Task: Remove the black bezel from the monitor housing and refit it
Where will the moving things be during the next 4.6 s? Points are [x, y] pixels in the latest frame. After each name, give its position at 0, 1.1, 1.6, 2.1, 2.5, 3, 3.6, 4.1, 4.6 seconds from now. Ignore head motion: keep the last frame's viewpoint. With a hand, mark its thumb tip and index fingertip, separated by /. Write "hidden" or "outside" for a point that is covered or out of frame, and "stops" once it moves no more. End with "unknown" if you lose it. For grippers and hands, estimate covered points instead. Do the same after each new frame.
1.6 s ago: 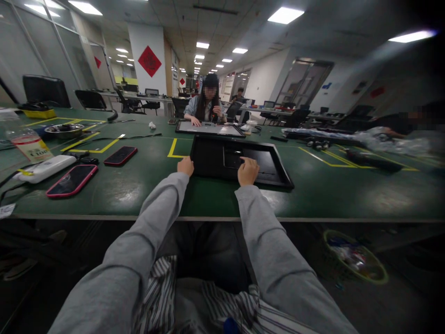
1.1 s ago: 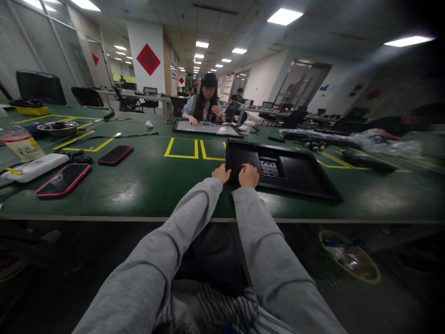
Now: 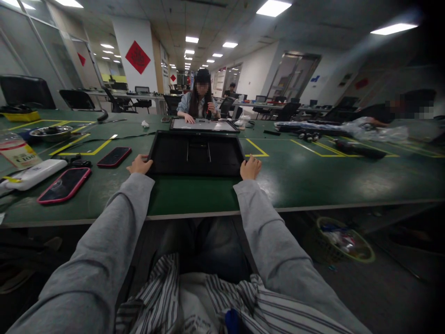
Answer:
black monitor bezel frame: [196, 153] [205, 125] [197, 150] [197, 153] [198, 153] [207, 153] [265, 152] [258, 152] [212, 153]
black monitor housing: [196, 154] [198, 154] [198, 154] [198, 154] [199, 154] [207, 154] [265, 152] [258, 152] [212, 154]
left hand: [151, 162]/[148, 159] [149, 148]/[143, 142] [151, 158]/[151, 156] [149, 156]/[142, 148] [155, 161]/[149, 152] [162, 163]/[161, 155] [242, 169]/[241, 163] [226, 163]/[227, 159] [171, 159]/[172, 156]
right hand: [246, 161]/[250, 156] [261, 155]/[270, 144] [246, 161]/[247, 155] [250, 159]/[254, 153] [245, 163]/[245, 156] [250, 159]/[250, 152] [251, 164]/[249, 161] [241, 162]/[238, 155] [241, 159]/[243, 152]

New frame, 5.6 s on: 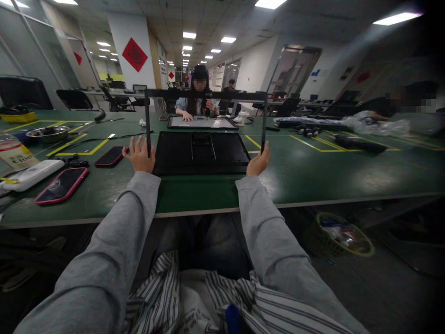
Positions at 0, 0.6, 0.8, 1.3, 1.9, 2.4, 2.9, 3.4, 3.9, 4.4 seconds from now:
black monitor bezel frame: [204, 131] [201, 142] [202, 146] [202, 150] [202, 151] [202, 151] [201, 151] [210, 152] [275, 154] [274, 152]
black monitor housing: [202, 153] [202, 153] [202, 153] [202, 153] [202, 153] [202, 153] [202, 152] [210, 153] [275, 155] [274, 153]
left hand: [154, 149]/[150, 140] [154, 153]/[153, 148] [155, 157]/[155, 154] [156, 159]/[155, 158] [156, 157]/[157, 158] [157, 158]/[157, 158] [157, 157]/[155, 152] [167, 159]/[164, 153] [242, 166]/[235, 154] [237, 166]/[238, 160]
right hand: [259, 154]/[266, 142] [253, 157]/[255, 147] [252, 160]/[252, 152] [251, 162]/[250, 155] [252, 163]/[252, 156] [253, 163]/[252, 156] [252, 163]/[252, 157] [253, 157]/[250, 152] [257, 163]/[258, 158] [256, 161]/[254, 156]

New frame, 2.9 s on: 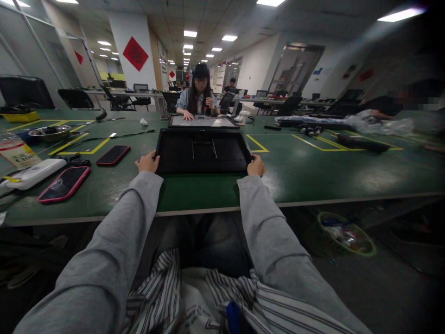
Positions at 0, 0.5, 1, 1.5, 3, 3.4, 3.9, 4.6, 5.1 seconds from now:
black monitor bezel frame: [202, 150] [211, 151] [276, 153] [275, 151] [194, 118] [193, 143] [193, 149] stops
black monitor housing: [203, 151] [211, 152] [276, 154] [275, 152] [193, 150] stops
left hand: [158, 156]/[156, 151] [168, 158]/[165, 152] [243, 165]/[236, 153] [238, 165]/[239, 159] [135, 144]/[128, 134] [146, 155]/[145, 150] [146, 157]/[147, 155] stops
right hand: [253, 162]/[253, 156] [255, 156]/[251, 151] [258, 162]/[259, 157] [257, 160]/[255, 155] [253, 147]/[260, 136] [244, 156]/[245, 149] [243, 158]/[243, 152] stops

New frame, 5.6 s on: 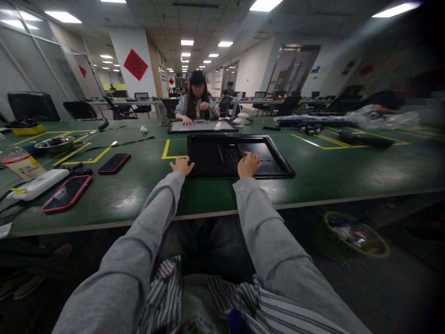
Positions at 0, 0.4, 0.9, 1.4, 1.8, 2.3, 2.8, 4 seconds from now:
black monitor bezel frame: [236, 155] [280, 157] [250, 156] [188, 158] [188, 146] [188, 152] [189, 155] [267, 154]
black monitor housing: [236, 156] [280, 158] [250, 157] [188, 158] [188, 156] [188, 156] [189, 156] [267, 154]
left hand: [195, 163]/[191, 161] [240, 167]/[233, 160] [206, 165]/[202, 160] [144, 169]/[142, 164] [140, 162]/[140, 153] [140, 164]/[141, 159] [142, 166]/[140, 160] [203, 165]/[207, 164]
right hand: [247, 158]/[245, 153] [258, 161]/[254, 156] [239, 158]/[234, 158] [239, 161]/[241, 157] [242, 157]/[243, 150] [238, 158]/[238, 153] [236, 159]/[236, 155] [235, 159]/[237, 158]

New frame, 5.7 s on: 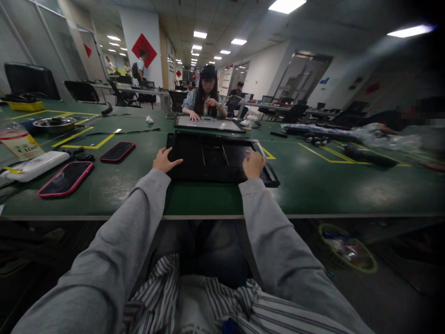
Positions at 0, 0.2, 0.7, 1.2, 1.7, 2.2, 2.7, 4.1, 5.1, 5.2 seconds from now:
black monitor bezel frame: [218, 158] [216, 158] [215, 136] [217, 132] [209, 132] [211, 133] [210, 138] [208, 149] [207, 154] [207, 155]
black monitor housing: [218, 159] [215, 159] [208, 155] stops
left hand: [179, 158]/[169, 147] [174, 158]/[169, 147] [160, 145]/[156, 138] [159, 143]/[152, 135] [151, 144]/[146, 138] [153, 144]/[155, 149] [156, 144]/[158, 149] [161, 153]/[157, 146] [160, 158]/[156, 150] [159, 159]/[156, 151]
right hand: [240, 156]/[237, 150] [264, 168]/[268, 167] [269, 158]/[274, 149] [271, 158]/[281, 146] [265, 158]/[271, 149] [262, 157]/[264, 156] [264, 157]/[268, 149] [258, 162]/[260, 156] [257, 168]/[257, 158] [257, 168]/[257, 159]

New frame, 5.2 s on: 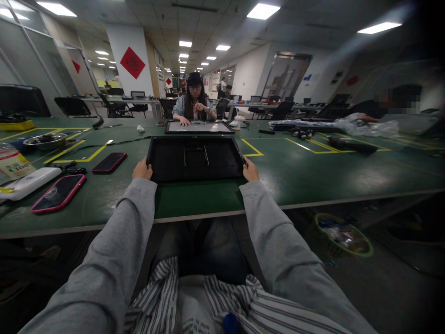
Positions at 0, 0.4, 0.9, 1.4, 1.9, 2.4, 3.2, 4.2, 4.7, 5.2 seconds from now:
left hand: [150, 165]/[146, 158] [151, 166]/[146, 160] [150, 165]/[147, 160] [149, 161]/[141, 158] [149, 164]/[147, 162] [149, 164]/[146, 162] [193, 164]/[189, 158] [193, 163]/[190, 155] [150, 168]/[144, 166] [148, 168]/[145, 167]
right hand: [244, 166]/[244, 157] [244, 166]/[243, 158] [245, 166]/[244, 158] [250, 161]/[252, 156] [246, 165]/[246, 158] [244, 166]/[243, 160] [198, 164]/[199, 159] [202, 161]/[200, 155] [246, 166]/[248, 161] [244, 167]/[244, 160]

